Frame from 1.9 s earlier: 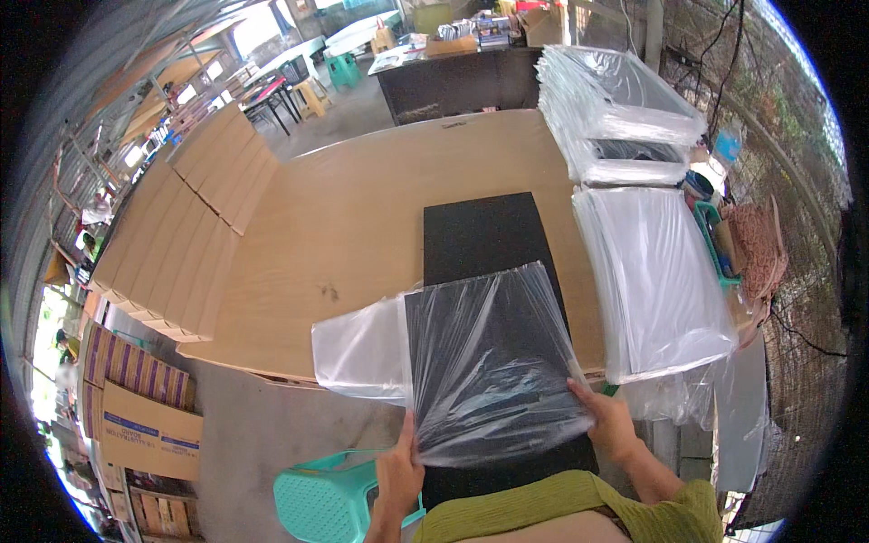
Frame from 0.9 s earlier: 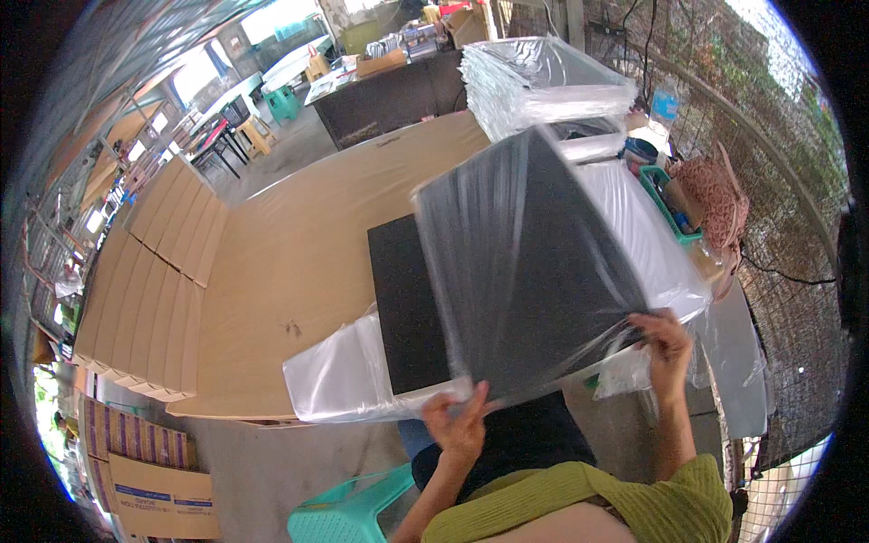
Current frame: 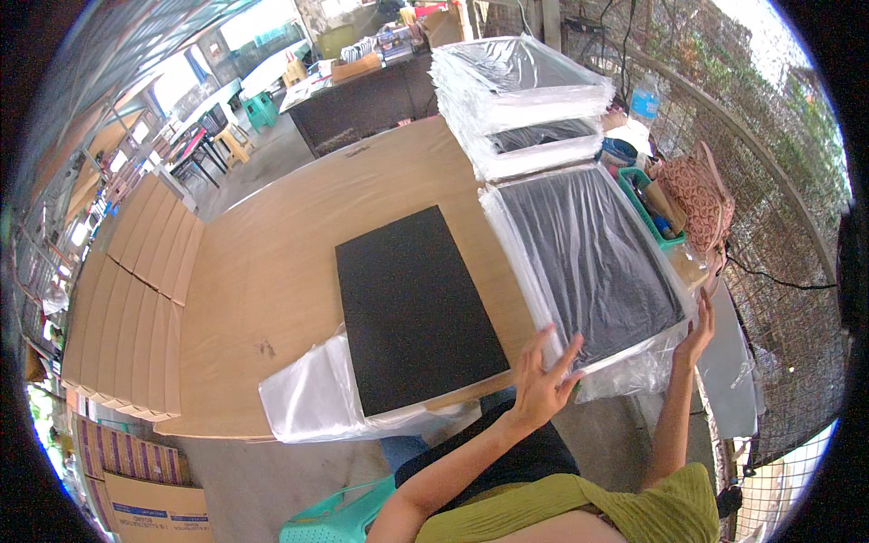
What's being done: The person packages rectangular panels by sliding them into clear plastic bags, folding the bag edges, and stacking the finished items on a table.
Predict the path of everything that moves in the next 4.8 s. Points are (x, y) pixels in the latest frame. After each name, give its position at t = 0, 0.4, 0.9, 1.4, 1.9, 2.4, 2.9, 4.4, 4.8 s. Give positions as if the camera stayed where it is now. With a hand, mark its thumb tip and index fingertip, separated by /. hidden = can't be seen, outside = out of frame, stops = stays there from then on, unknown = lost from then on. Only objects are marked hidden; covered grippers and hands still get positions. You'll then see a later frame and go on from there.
clear plastic bag: (591, 265) (591, 260) (607, 256) stops
clear plastic bag: (312, 394) (312, 394) (312, 394) (312, 394) (336, 420) (327, 433) (344, 436) (374, 415) (419, 380)
left hand: (580, 372)/(577, 340) (590, 365)/(581, 324) (570, 379)/(560, 333) (274, 409)/(268, 403) (278, 391)/(269, 388) (272, 390)/(244, 380) (325, 403)/(350, 410) (257, 444)/(285, 432) (362, 412)/(359, 398)
right hand: (707, 303)/(703, 293) (696, 294)/(687, 287) (707, 304)/(715, 294) (569, 276)/(576, 246) (330, 365)/(306, 342) (294, 345)/(291, 338) (312, 345)/(314, 338) (482, 354)/(491, 333) (501, 345)/(510, 327)

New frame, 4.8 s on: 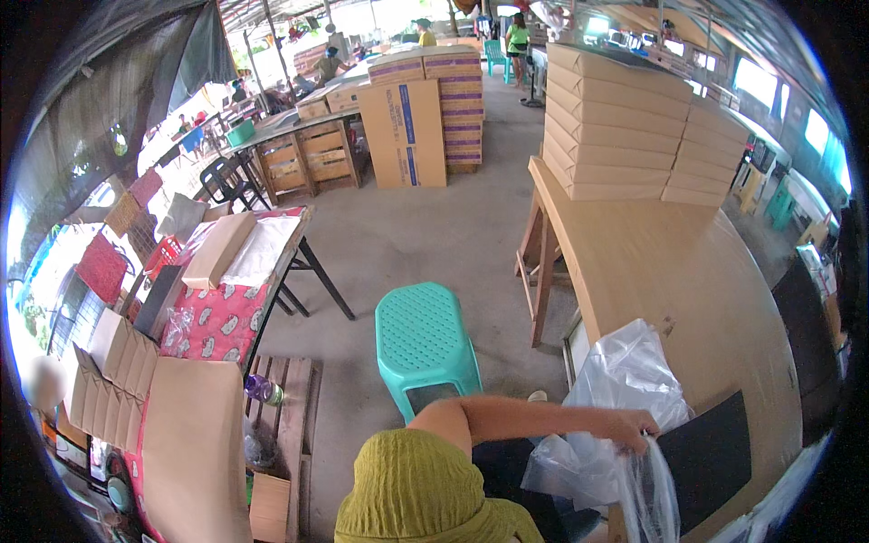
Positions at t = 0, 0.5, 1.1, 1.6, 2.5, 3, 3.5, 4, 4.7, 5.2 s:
black and white rectangular panel: (703, 462) (703, 462) (696, 468) (699, 473) (739, 496) (776, 465) (760, 460) (682, 505) (650, 524) (650, 515)
clear plastic bag: (645, 489) (623, 490) (622, 499) (627, 506) (739, 495) (784, 456) (761, 449) (694, 481) (637, 519) (642, 510)
left hand: (645, 451)/(654, 446) (626, 457)/(640, 439) (629, 451)/(637, 437) (629, 459)/(648, 439) (761, 399)/(780, 363) (762, 396)/(753, 386) (734, 382)/(730, 385) (627, 454)/(663, 423) (505, 480)/(545, 467) (493, 474)/(514, 469)

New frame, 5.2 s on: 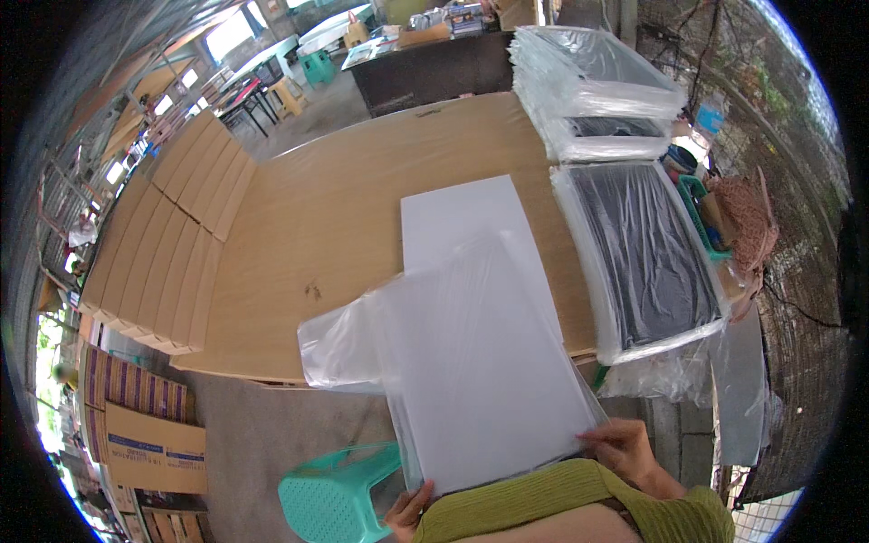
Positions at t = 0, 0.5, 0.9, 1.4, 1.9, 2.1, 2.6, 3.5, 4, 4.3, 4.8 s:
black and white rectangular panel: (478, 367) (648, 253) (654, 251) (626, 258) stops
clear plastic bag: (478, 364) (648, 253) (654, 251) (626, 258) stops
clear plastic bag: (342, 346) (342, 346) (342, 346) (342, 346) (361, 349) (359, 343) (360, 361) (375, 407) (503, 417) (498, 417) (454, 371)
left hand: (427, 504)/(423, 485) (575, 359)/(582, 353) (614, 360)/(626, 345) (586, 369)/(592, 343) (312, 354)/(305, 340) (312, 352)/(306, 345) (314, 361)/(298, 353) (342, 420)/(375, 415) (376, 448)/(396, 420) (372, 431)/(402, 407) (324, 371)/(344, 365)
right hand: (595, 445)/(583, 435) (725, 332)/(720, 322) (717, 328)/(715, 319) (737, 333)/(741, 320) (638, 257)/(634, 244) (480, 295)/(458, 296) (337, 338)/(332, 327) (367, 380)/(363, 380) (546, 382)/(513, 405) (567, 390)/(535, 402) (580, 369)/(565, 360)

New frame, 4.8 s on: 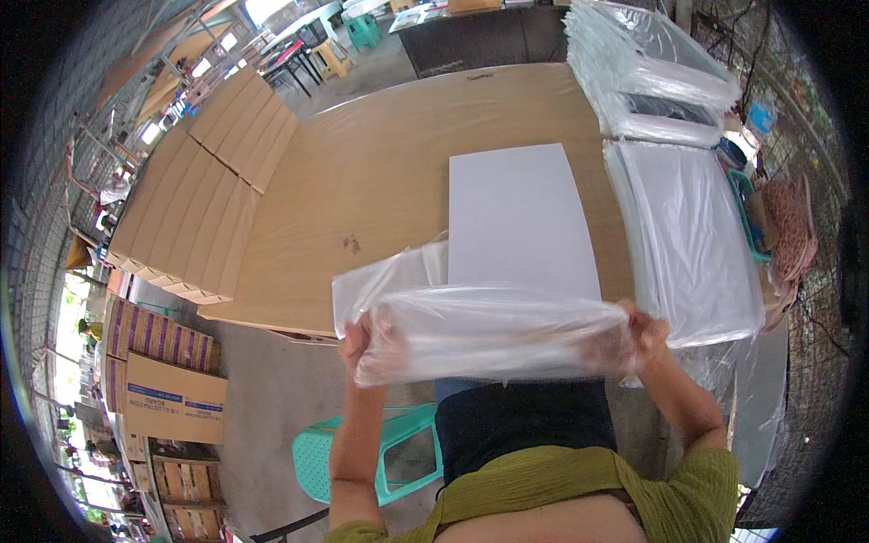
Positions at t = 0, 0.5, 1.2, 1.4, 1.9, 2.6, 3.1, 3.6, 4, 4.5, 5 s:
black and white rectangular panel: (519, 231) (517, 233) (512, 284) (516, 284) (490, 181) (505, 266) (525, 336) (524, 333) (518, 335) (524, 333) (656, 228)
clear plastic bag: (496, 335) (522, 329) (513, 348) (513, 329) (473, 144) (494, 219) (517, 305) (525, 317) (519, 329) (524, 333) (662, 226)
left hand: (357, 323)/(380, 318) (445, 329)/(440, 302) (415, 345)/(416, 277) (334, 308)/(360, 252) (356, 195)/(339, 182) (448, 349)/(393, 295) (427, 403)/(425, 369) (442, 409)/(434, 393) (431, 441)/(423, 409) (449, 476)/(452, 452) (546, 363)/(552, 346)
right hand: (622, 351)/(610, 339) (606, 305)/(607, 288) (644, 310)/(638, 291) (679, 274)/(678, 246) (637, 112)/(633, 104) (593, 289)/(621, 211) (612, 362)/(600, 334) (611, 404)/(617, 360) (624, 412)/(618, 369) (626, 445)/(615, 422) (730, 338)/(725, 326)

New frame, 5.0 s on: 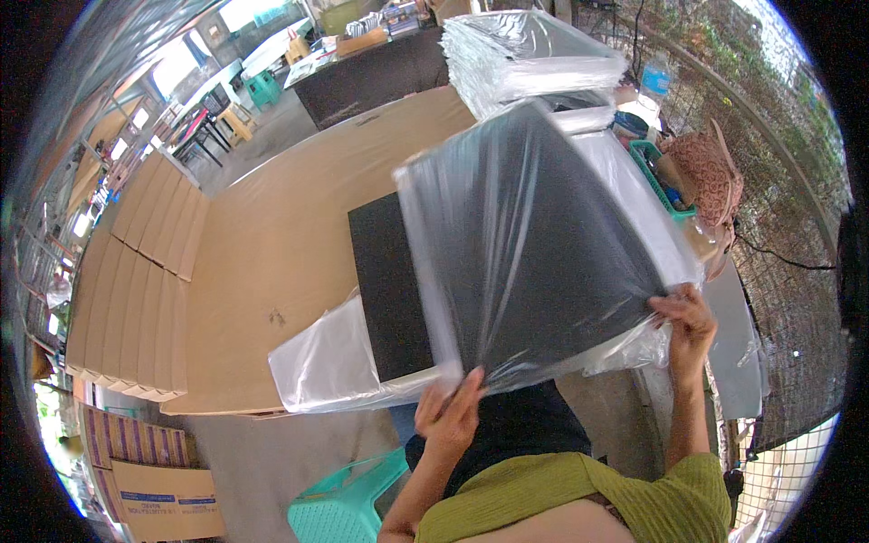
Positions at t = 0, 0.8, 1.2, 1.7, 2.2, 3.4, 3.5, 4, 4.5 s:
black and white rectangular panel: (532, 247) (635, 200) (623, 202) (522, 261) stops
clear plastic bag: (532, 247) (635, 201) (622, 202) (516, 265) stops
clear plastic bag: (326, 364) (326, 364) (326, 364) (326, 364) (339, 361) (337, 403) (329, 406) (349, 405) (368, 387)
left hand: (480, 390)/(478, 374) (597, 341)/(604, 328) (597, 341)/(607, 325) (550, 386)/(561, 362) (287, 365)/(283, 360) (294, 351)/(269, 341) (302, 345)/(287, 338) (313, 351)/(336, 356) (320, 355)/(331, 362)
right hand: (666, 312)/(656, 303) (703, 287)/(701, 282) (699, 272)/(698, 263) (707, 274)/(708, 268) (659, 235)/(670, 215) (303, 325)/(298, 321) (293, 321)/(292, 315) (364, 334)/(336, 336) (400, 325)/(350, 322)

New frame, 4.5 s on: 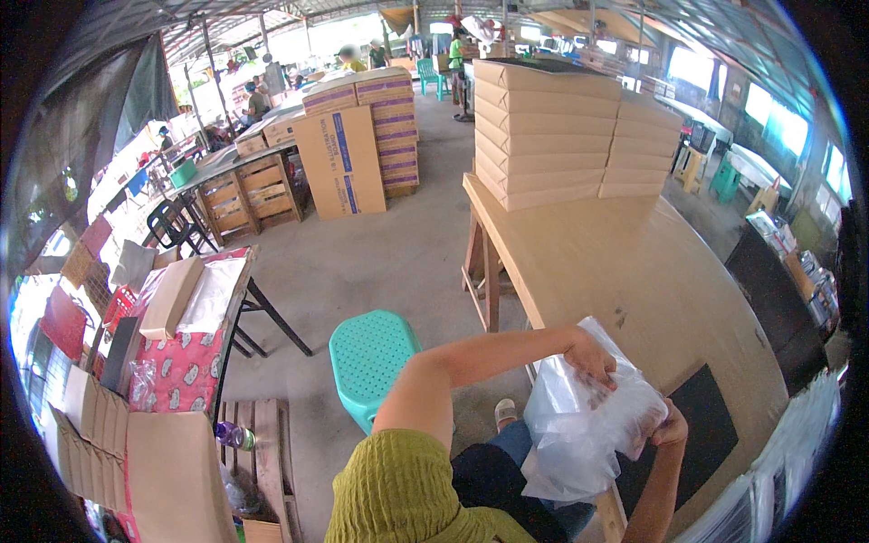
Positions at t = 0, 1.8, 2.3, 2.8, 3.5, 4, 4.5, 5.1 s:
black and white rectangular panel: (688, 441) (688, 441) (673, 447) (668, 466) (726, 438) (732, 408) (700, 432) (611, 494)
clear plastic bag: (591, 428) (603, 509) (601, 491) (601, 505) (739, 445) (737, 408) (721, 418) (617, 481)
left hand: (619, 382)/(604, 388) (583, 452)/(593, 451) (597, 442)/(606, 424) (603, 447)/(628, 415) (733, 386)/(744, 279) (700, 366)/(693, 364) (647, 440)/(685, 375) (541, 451)/(574, 433)
right hand: (652, 448)/(643, 401) outside (635, 538)/(643, 533) outside unknown

